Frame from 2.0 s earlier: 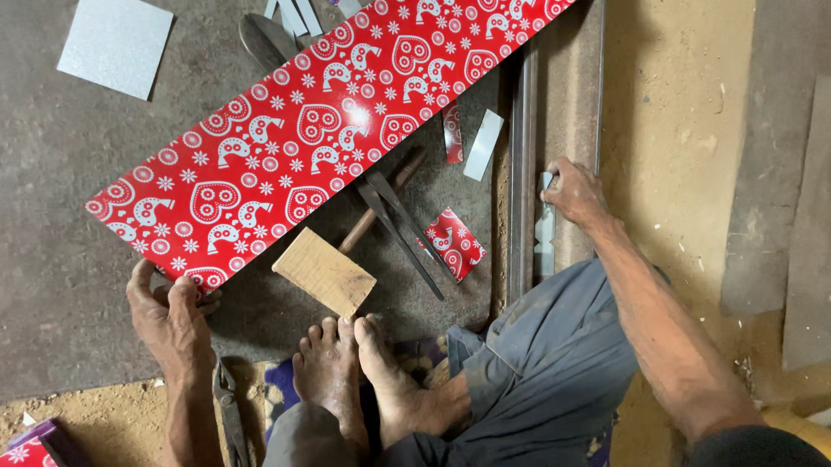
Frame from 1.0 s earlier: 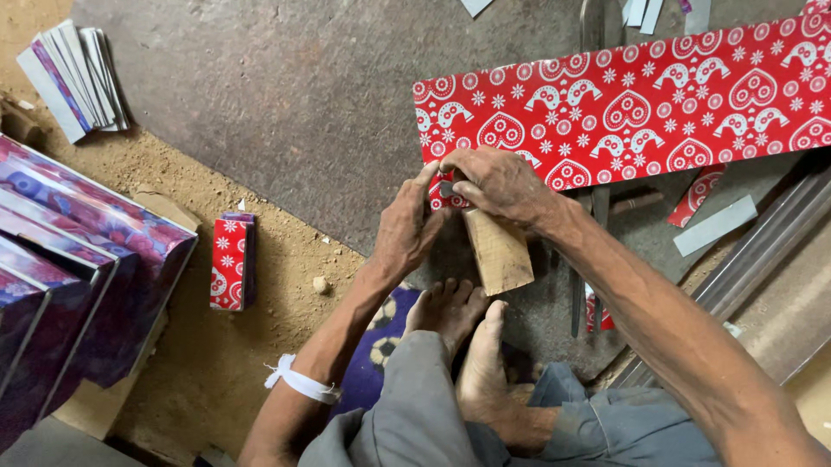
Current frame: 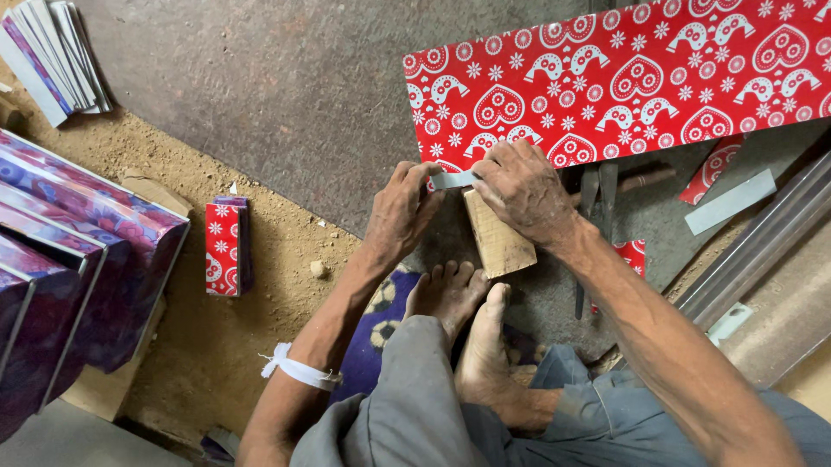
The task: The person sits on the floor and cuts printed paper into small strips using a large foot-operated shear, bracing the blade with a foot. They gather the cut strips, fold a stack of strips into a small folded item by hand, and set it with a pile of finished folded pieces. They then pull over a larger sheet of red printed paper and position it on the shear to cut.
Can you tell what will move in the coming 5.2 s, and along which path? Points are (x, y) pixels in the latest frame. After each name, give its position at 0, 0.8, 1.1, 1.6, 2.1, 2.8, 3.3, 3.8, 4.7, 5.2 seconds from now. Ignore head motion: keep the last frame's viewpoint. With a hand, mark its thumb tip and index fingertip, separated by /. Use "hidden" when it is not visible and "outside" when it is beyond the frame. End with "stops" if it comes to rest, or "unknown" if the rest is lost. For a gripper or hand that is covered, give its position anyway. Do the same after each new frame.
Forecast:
long red patterned sheet: (623, 88) (618, 88) (618, 88) (619, 87) (637, 89) (723, 64) (734, 66) outside outside outside
small grey template strip: (453, 180) (448, 184) (444, 185) (441, 183) (457, 187) (467, 169) (478, 160) (488, 86) (488, 63) (486, 64)
large metal shears: (599, 188) (599, 188) (599, 188) (599, 188) (599, 188) (599, 188) (645, 199) (619, 242) (529, 167) (527, 164)
left hand: (439, 195)/(435, 168) (443, 199)/(442, 170) (442, 199)/(441, 173) (443, 197)/(426, 155) (451, 170)/(455, 180) (454, 153)/(462, 153) (476, 133)/(484, 131) (492, 56)/(499, 52) (479, 37)/(479, 38) (476, 39)/(477, 41)
right hand: (475, 188)/(477, 169) (463, 195)/(464, 171) (461, 195)/(460, 173) (458, 194)/(459, 174) (475, 210)/(484, 185) (552, 247)/(608, 219) (633, 272)/(667, 240) (632, 355)/(639, 341) (545, 332)/(541, 314) (544, 327)/(542, 311)

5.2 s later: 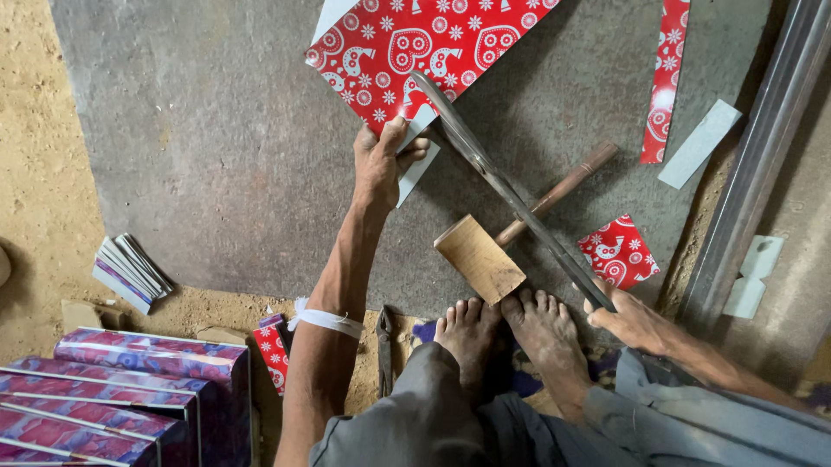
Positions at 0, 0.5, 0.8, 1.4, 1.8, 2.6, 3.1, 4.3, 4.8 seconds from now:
long red patterned sheet: (435, 32) (430, 40) (424, 47) (426, 44) (425, 49) (427, 51) (434, 52) (470, 20) (466, 58)
small grey template strip: (417, 126) (415, 126) (413, 127) (412, 129) (412, 130) (414, 131) (416, 136) (364, 207) (364, 207)
large metal shears: (497, 182) (494, 183) (490, 185) (482, 170) (479, 172) (470, 158) (458, 145) (508, 199) (508, 199)
red patterned rectangular piece: hidden hidden hidden hidden hidden hidden hidden (247, 131) (338, 152)
left hand: (397, 115)/(403, 111) (394, 116)/(399, 113) (392, 120)/(394, 114) (389, 124)/(397, 121) (389, 126)/(396, 122) (390, 127)/(401, 123) (393, 133)/(403, 128) (261, 172)/(242, 142) (345, 166)/(338, 158)
right hand: (589, 316)/(583, 300) (581, 313)/(582, 303) (571, 309)/(579, 308) (576, 306)/(575, 294) (566, 292)/(574, 291) (554, 272)/(561, 270) (546, 258)/(555, 256) (502, 70)/(493, 80) (440, 123)/(448, 138)

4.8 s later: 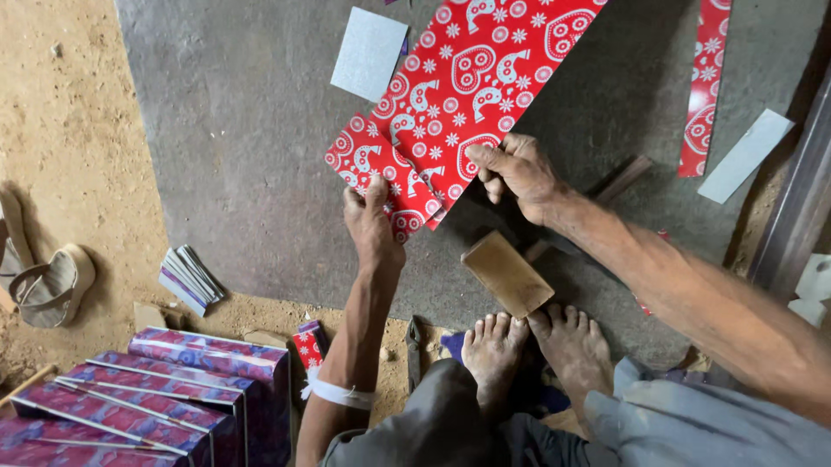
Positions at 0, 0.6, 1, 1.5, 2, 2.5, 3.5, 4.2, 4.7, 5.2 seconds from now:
long red patterned sheet: (491, 78) (457, 86) (436, 69) (434, 76) (422, 88) (426, 92) (438, 92) (464, 89) (469, 90) (460, 88)
large metal shears: (545, 237) (545, 237) (500, 197) (514, 201) (504, 201) (508, 200) (495, 182) (485, 172) (480, 168) (515, 212)
red patterned rectangular piece: (370, 169) (353, 177) (326, 106) hidden hidden hidden hidden hidden hidden hidden
red patterned rectangular piece: hidden hidden hidden hidden hidden hidden hidden (395, 130) (397, 134) (315, 191)
left hand: (377, 182)/(370, 174) (361, 177)/(319, 158) (349, 128)/(298, 103) (364, 124)/(316, 101) (368, 128)/(316, 108) (372, 131)/(326, 109) (374, 133)/(333, 115) (382, 140)/(340, 125) (380, 147)/(338, 130) (287, 201)/(284, 194)
right hand: (466, 142)/(474, 156) (606, 281)/(622, 235) (646, 334)/(659, 320) (642, 340)/(633, 320) (629, 339)/(615, 291) (615, 321)/(623, 318) (591, 300)/(602, 294) (576, 281)/(597, 285) (566, 267)/(582, 259) (608, 276)/(624, 251)

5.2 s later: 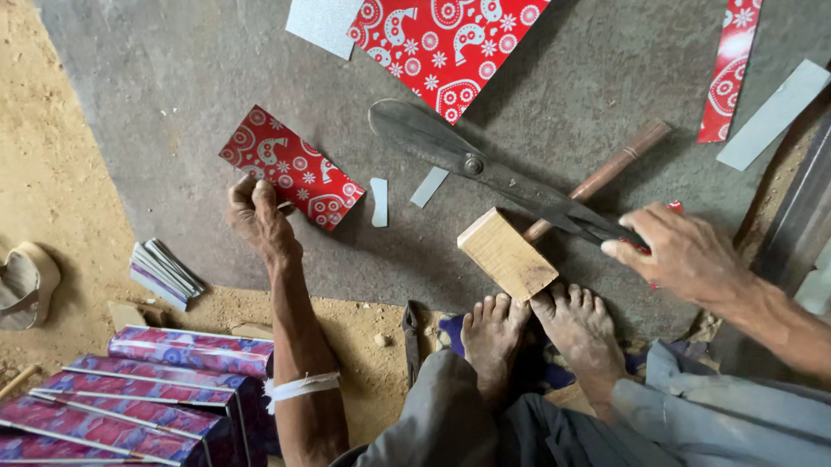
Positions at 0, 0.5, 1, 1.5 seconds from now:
long red patterned sheet: (448, 42) (451, 51) (476, 95) (477, 104)
red patterned rectangular piece: (292, 169) (302, 166) (265, 189) (398, 221)
left hand: (261, 182)/(258, 175) (286, 160)/(221, 139) (223, 198)/(183, 180) (359, 200)/(342, 183)
right hand: (613, 249)/(629, 221) (494, 39)/(498, 54) (482, 153)/(485, 163) (472, 191)/(467, 200)

